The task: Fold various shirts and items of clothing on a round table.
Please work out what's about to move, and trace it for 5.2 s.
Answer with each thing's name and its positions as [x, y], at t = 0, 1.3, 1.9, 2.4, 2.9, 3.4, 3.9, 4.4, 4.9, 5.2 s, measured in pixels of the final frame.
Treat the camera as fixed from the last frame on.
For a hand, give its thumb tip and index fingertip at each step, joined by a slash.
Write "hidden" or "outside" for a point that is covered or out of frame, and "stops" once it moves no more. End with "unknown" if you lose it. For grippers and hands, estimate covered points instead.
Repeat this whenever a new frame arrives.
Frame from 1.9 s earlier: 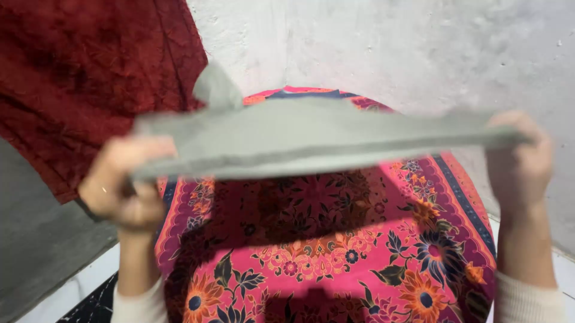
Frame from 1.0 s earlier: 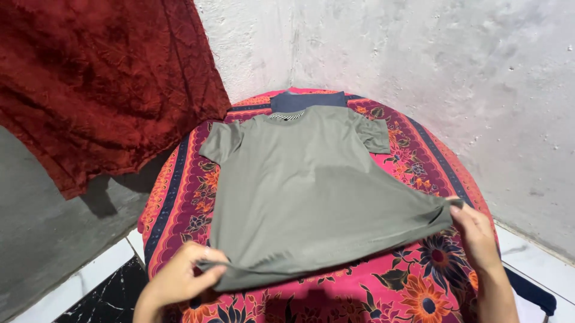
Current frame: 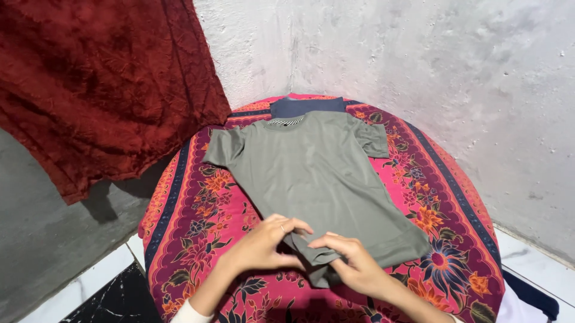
grey-green T-shirt: [313, 188] [311, 233] [328, 33] [301, 174] [305, 177] [306, 202] stops
left hand: [301, 268]/[308, 231] [145, 179]/[148, 174] [155, 29]/[159, 12] [175, 244]/[190, 208] [165, 239]/[172, 217] [149, 310]/[182, 273] [143, 285]/[161, 268] [291, 199]/[290, 181] [244, 165]/[237, 151] [232, 161]/[224, 148]

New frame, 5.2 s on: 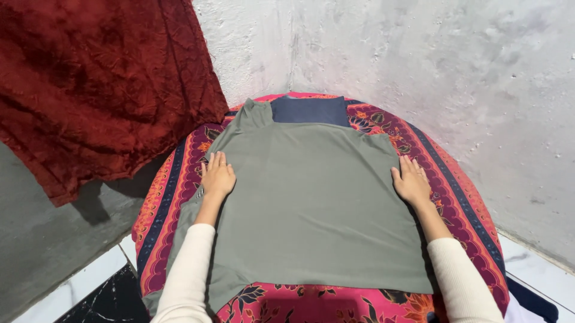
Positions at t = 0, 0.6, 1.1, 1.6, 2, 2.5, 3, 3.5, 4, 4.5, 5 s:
grey-green T-shirt: [305, 202] [314, 201] [316, 202] [312, 200] [312, 200] [312, 200] [312, 200] [312, 200] [310, 202] [313, 198] [313, 178]
left hand: [230, 164]/[221, 151] [257, 149]/[248, 138] [256, 150]/[248, 138] [294, 160]/[286, 146] [276, 167]/[271, 153] [236, 182]/[231, 168] [231, 236]/[225, 213] [207, 289]/[194, 262] [192, 297]/[166, 283] [191, 254]/[189, 239] [214, 167]/[218, 159]
right hand: [392, 167]/[402, 153] [388, 143]/[398, 141] [412, 137]/[415, 143] [306, 154]/[311, 144] [333, 165]/[344, 151] [394, 179]/[406, 166] [401, 222]/[413, 202] [418, 290]/[427, 257] [441, 293]/[441, 281] [446, 262]/[445, 256] [414, 192]/[415, 190]

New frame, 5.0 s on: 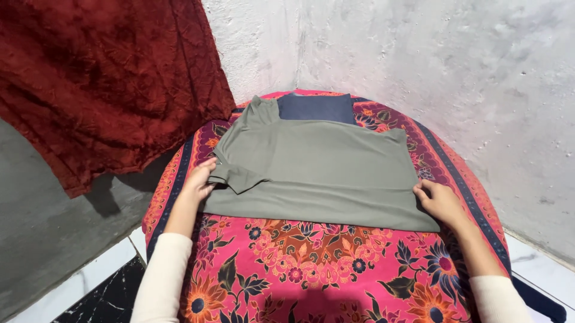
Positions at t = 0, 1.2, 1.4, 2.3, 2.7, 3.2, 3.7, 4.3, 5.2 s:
grey-green T-shirt: [313, 175] [310, 173] [309, 174] [309, 174] [309, 174] [309, 174] [310, 174] [312, 180] [310, 204]
left hand: [214, 163]/[218, 156] [224, 154]/[218, 149] [240, 170]/[231, 155] [257, 187]/[250, 168] [223, 191]/[217, 173] [220, 223]/[217, 194] [198, 204]/[208, 195] [183, 212]/[194, 203] [196, 254]/[206, 244]
right hand: [415, 190]/[417, 189] [411, 192]/[413, 188] [411, 192]/[415, 186] [343, 197]/[348, 176] [393, 203]/[401, 183] [400, 237]/[403, 203] [424, 227]/[413, 209] [449, 233]/[435, 216] [438, 256]/[429, 245]

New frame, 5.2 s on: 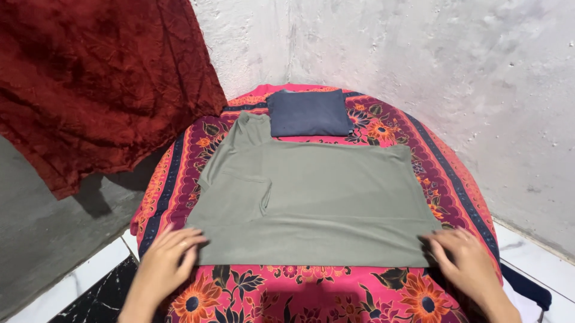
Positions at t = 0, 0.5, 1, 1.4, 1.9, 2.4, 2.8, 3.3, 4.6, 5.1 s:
grey-green T-shirt: [307, 202] [307, 202] [307, 202] [307, 202] [306, 200] [307, 201] [308, 201] [307, 201] [305, 210] [305, 213]
left hand: [194, 249]/[204, 239] [300, 195]/[296, 174] [263, 155]/[260, 140] [230, 144]/[221, 131] [227, 141]/[225, 134] [226, 140]/[225, 138] [224, 138]/[224, 136] [232, 135]/[229, 135] [204, 187]/[200, 187] [201, 213]/[192, 208]
right hand: [432, 245]/[424, 236] [303, 194]/[302, 172] [350, 154]/[359, 138] [386, 150]/[395, 138] [393, 147]/[393, 143] [395, 148]/[396, 146] [395, 148]/[395, 145] [392, 149]/[393, 146] [417, 191]/[416, 186] [417, 210]/[419, 207]

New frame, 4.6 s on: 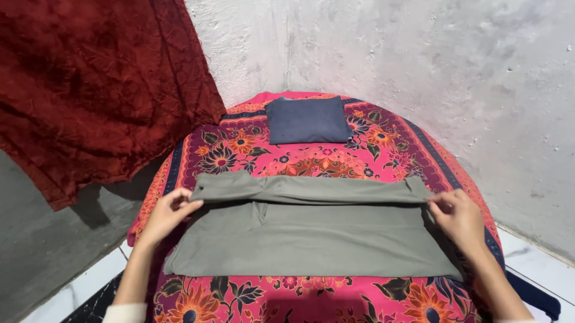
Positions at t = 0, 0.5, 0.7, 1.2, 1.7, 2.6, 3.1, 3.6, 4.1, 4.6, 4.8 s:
left hand: [199, 203]/[195, 202] [196, 231]/[187, 226] [193, 229]/[184, 223] [187, 228]/[180, 227] [283, 200]/[279, 179] [221, 184]/[209, 171] [205, 181]/[197, 175] [204, 177]/[197, 183] [188, 171]/[184, 179] [200, 181]/[186, 189] [206, 188]/[190, 201]
right hand: [431, 204]/[429, 198] [431, 225]/[433, 221] [434, 225]/[438, 221] [427, 217]/[427, 214] [304, 205]/[303, 181] [395, 198]/[405, 178] [420, 187]/[424, 185] [416, 185]/[425, 191] [436, 180]/[440, 187] [421, 191]/[432, 204] [419, 195]/[432, 207]

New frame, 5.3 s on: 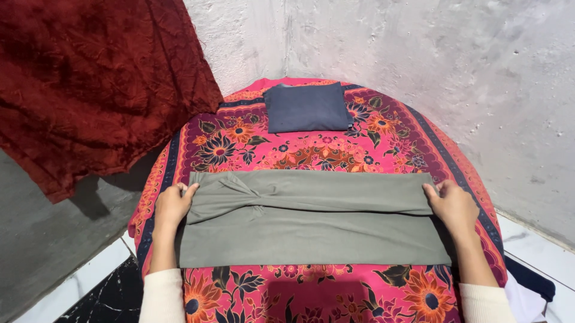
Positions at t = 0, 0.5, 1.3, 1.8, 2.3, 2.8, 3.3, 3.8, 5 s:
grey-green T-shirt: [310, 217] [308, 218] [308, 218] [308, 218] [308, 218] [307, 218] [304, 217] [277, 216] [263, 218]
left hand: [198, 185]/[186, 194] [252, 181]/[241, 163] [242, 187]/[226, 168] stops
right hand: [425, 186]/[440, 188] [357, 195]/[360, 176] [387, 192]/[400, 171] [410, 192]/[440, 188] [419, 206]/[436, 213] [415, 208]/[434, 214] [405, 204]/[415, 199] [317, 191]/[318, 180] [291, 204]/[292, 182]

